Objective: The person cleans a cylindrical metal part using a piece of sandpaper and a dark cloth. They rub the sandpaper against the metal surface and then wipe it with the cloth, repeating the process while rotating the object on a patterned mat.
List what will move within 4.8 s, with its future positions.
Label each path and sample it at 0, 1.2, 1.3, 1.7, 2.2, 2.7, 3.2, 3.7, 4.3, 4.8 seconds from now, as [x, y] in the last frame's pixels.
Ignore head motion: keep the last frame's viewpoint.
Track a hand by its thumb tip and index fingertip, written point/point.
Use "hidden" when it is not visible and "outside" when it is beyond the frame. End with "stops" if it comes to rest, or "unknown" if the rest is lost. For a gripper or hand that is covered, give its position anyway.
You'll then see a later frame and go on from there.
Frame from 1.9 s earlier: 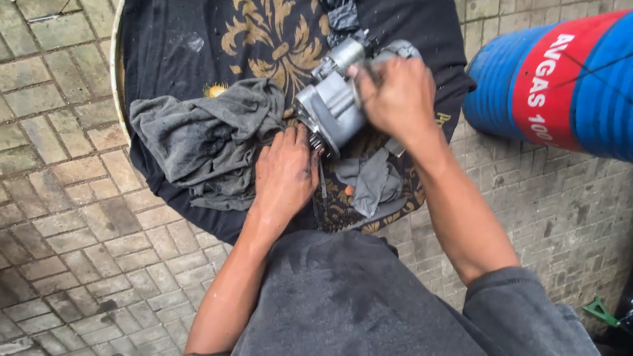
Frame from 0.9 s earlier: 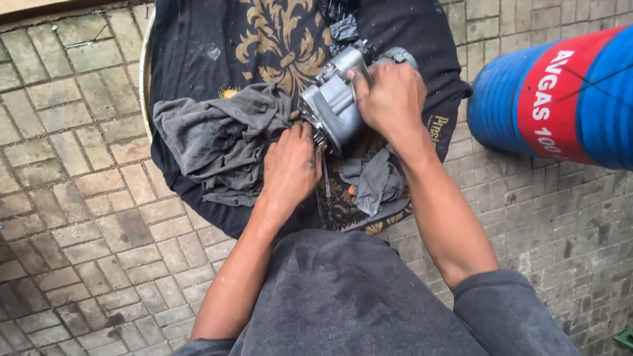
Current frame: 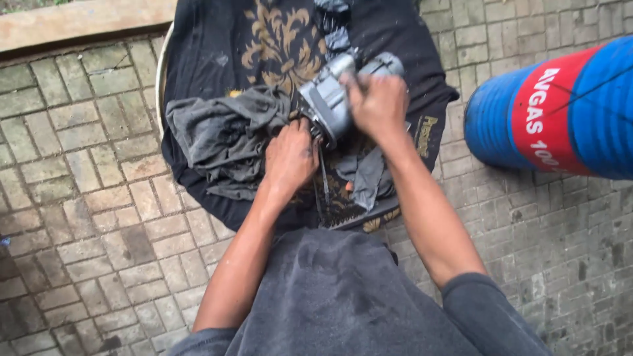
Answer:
grey sandpaper piece: [358, 81] [364, 84] [361, 82] [351, 76] [348, 63] [387, 43] [343, 116] [339, 112] [332, 103] [324, 92]
left hand: [317, 142]/[306, 128] [307, 141]/[305, 128] [310, 140]/[306, 129] [309, 140]/[306, 130] [307, 142]/[308, 129] [317, 141]/[306, 122] [322, 143]/[310, 128] [321, 138]/[309, 123] [329, 142]/[316, 133] [323, 141]/[318, 141]
right hand: [342, 86]/[356, 96] [355, 70]/[354, 99] [339, 90]/[348, 118] [341, 77]/[361, 84] [338, 76]/[358, 61] [379, 47]/[406, 41] [331, 118]/[339, 103] [319, 113]/[333, 109] [318, 109]/[349, 57] [313, 99]/[359, 35]

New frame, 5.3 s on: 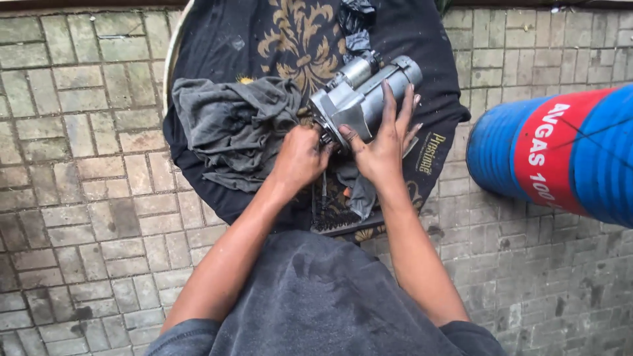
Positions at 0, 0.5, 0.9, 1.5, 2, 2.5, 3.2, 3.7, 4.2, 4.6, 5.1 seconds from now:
grey sandpaper piece: [351, 123] [335, 96] [339, 103] [332, 93] [355, 120] [384, 129] [370, 116] [347, 129] [337, 118] [328, 103] [331, 104]
right hand: [339, 127]/[385, 82] [321, 97]/[362, 53] [327, 105]/[367, 60] [319, 96]/[355, 46] [351, 135]/[344, 120] [367, 131]/[366, 120] [373, 115]/[374, 104] [344, 140]/[343, 119] [335, 130]/[330, 112] [326, 113]/[330, 104] [329, 124]/[330, 109]

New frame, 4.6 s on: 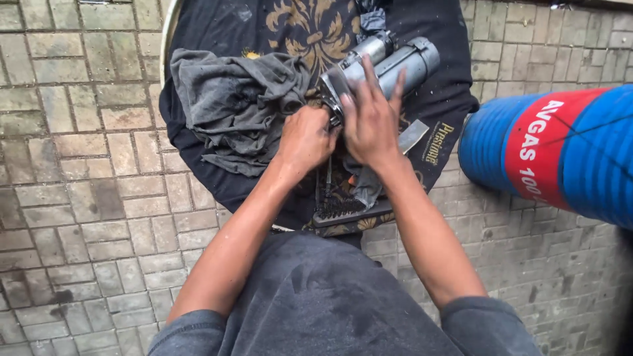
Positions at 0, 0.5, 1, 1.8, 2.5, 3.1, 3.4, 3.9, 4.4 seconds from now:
silver starter motor: [376, 75] [381, 72] [383, 84] [386, 84] [384, 80] [376, 73] [377, 74] [377, 72] [378, 79]
grey sandpaper piece: [339, 84] [343, 85] [420, 138] [413, 140] stops
orange sandpaper piece: [352, 180] [352, 180] [352, 180] [359, 148] [369, 104] [344, 73] [343, 69] [359, 91] [372, 85]
left hand: [333, 129]/[322, 129] [336, 127]/[328, 123] [345, 130]/[335, 123] [350, 130]/[340, 121] [348, 134]/[333, 126] [341, 130]/[329, 123] stops
right hand: [342, 94]/[344, 85] [344, 106]/[345, 90] [404, 145]/[418, 126] [357, 180]/[366, 169] [362, 106]/[375, 92] [334, 78]/[367, 24] [336, 69]/[369, 17] [346, 92]/[394, 36] [371, 81]/[418, 32]

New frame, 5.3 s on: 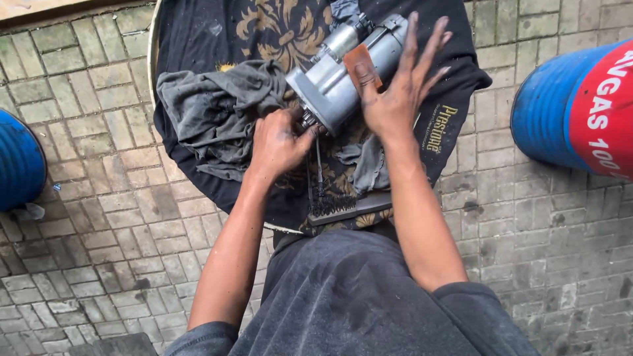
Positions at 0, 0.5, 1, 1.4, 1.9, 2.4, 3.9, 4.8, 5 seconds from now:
orange sandpaper piece: [361, 67] [350, 91] [350, 105] [359, 103] [355, 116] [359, 110] [360, 113] [418, 69] [418, 69]
small grey cloth: [368, 164] [368, 164] [368, 164] [368, 164] [368, 164] [368, 164] [368, 164] [347, 167] [363, 175]
left hand: [317, 126]/[303, 118] [321, 123]/[308, 110] [317, 122]/[305, 120] [319, 125]/[306, 125] [319, 121]/[305, 126] [324, 120]/[306, 124] [319, 121]/[314, 112] [320, 123]/[307, 117] [319, 123]/[308, 113]
right hand: [356, 61]/[416, 16] [345, 86]/[406, 47] [345, 110]/[354, 119] [355, 105]/[356, 114] [349, 114]/[354, 119] [342, 118]/[351, 121] [345, 107]/[357, 107] [353, 180]/[354, 169] [365, 167]/[361, 159]

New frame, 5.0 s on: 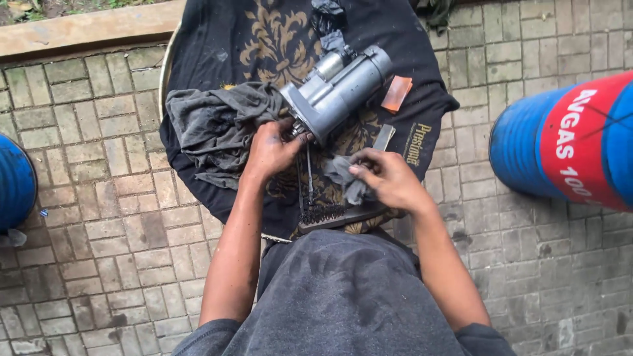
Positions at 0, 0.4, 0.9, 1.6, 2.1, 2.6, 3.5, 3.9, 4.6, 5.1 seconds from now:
small grey cloth: [350, 178] [357, 161] [294, 106] [359, 156] [307, 98] [298, 109] [306, 118] [301, 113] [318, 70] [330, 80]
right hand: [352, 170]/[348, 165] [372, 145]/[368, 155] [308, 118]/[298, 103] [373, 177]/[363, 160] [309, 106]/[304, 93] [303, 115]/[306, 120] [316, 132]/[319, 132] [314, 130]/[316, 128] [313, 120]/[317, 93] [313, 138]/[330, 100]

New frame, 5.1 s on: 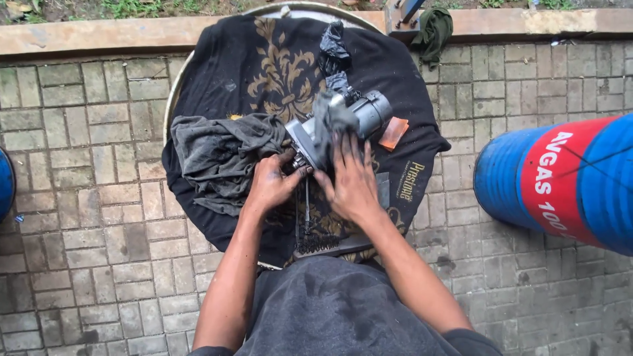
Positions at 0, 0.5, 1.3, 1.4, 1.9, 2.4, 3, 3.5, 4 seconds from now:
small grey cloth: [334, 121] [333, 128] [365, 187] [364, 180] [334, 173] [338, 174] [339, 175] [328, 186] [320, 182]
right hand: [314, 173]/[332, 139] [308, 186]/[324, 145] [378, 189]/[376, 174] [367, 183]/[364, 173] [323, 169]/[322, 165] [350, 157]/[349, 157] [327, 174]/[328, 173] [322, 166]/[325, 163] [318, 163]/[325, 164]

